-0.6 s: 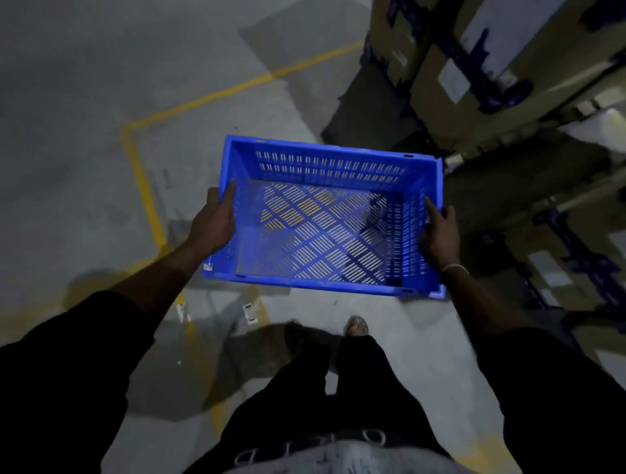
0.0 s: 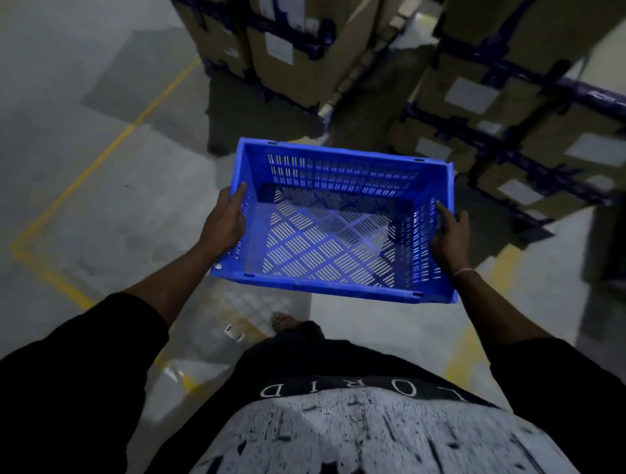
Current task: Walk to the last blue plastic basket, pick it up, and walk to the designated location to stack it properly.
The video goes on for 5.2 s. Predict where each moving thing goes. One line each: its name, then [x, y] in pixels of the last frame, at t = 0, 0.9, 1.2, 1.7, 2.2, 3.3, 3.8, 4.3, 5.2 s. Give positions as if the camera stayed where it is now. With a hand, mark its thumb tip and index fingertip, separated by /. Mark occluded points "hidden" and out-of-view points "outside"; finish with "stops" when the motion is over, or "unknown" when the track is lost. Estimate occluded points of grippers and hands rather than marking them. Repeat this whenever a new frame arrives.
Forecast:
blue plastic basket: [337, 225] [581, 346] outside outside outside outside outside outside hidden
left hand: [240, 216]/[243, 185] [494, 248]/[524, 227] [603, 262]/outside outside outside outside outside outside unknown
right hand: [439, 233]/[440, 207] outside outside outside outside outside unknown

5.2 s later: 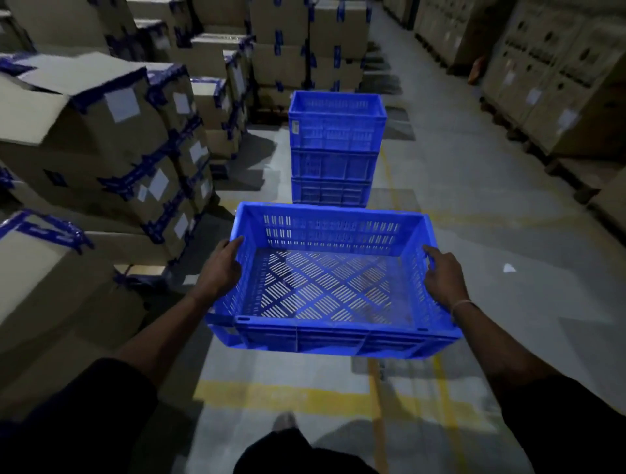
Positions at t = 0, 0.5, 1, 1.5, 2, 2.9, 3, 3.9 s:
blue plastic basket: [334, 281] [328, 171] [339, 98] [342, 77] [340, 76] [341, 78] [341, 77] [341, 73]
left hand: [233, 265]/[238, 241] [254, 157]/[257, 143] [278, 80]/[277, 68] [290, 62]/[291, 52] [295, 62]/[295, 55] [306, 71]/[297, 57] [308, 69]/[298, 55] [354, 87]/[345, 85]
right hand: [432, 273]/[427, 248] [399, 162]/[405, 140] [394, 84]/[396, 71] [390, 65]/[394, 52] [384, 64]/[388, 55] [373, 76]/[388, 60] [371, 75]/[387, 59] [412, 57]/[411, 70]

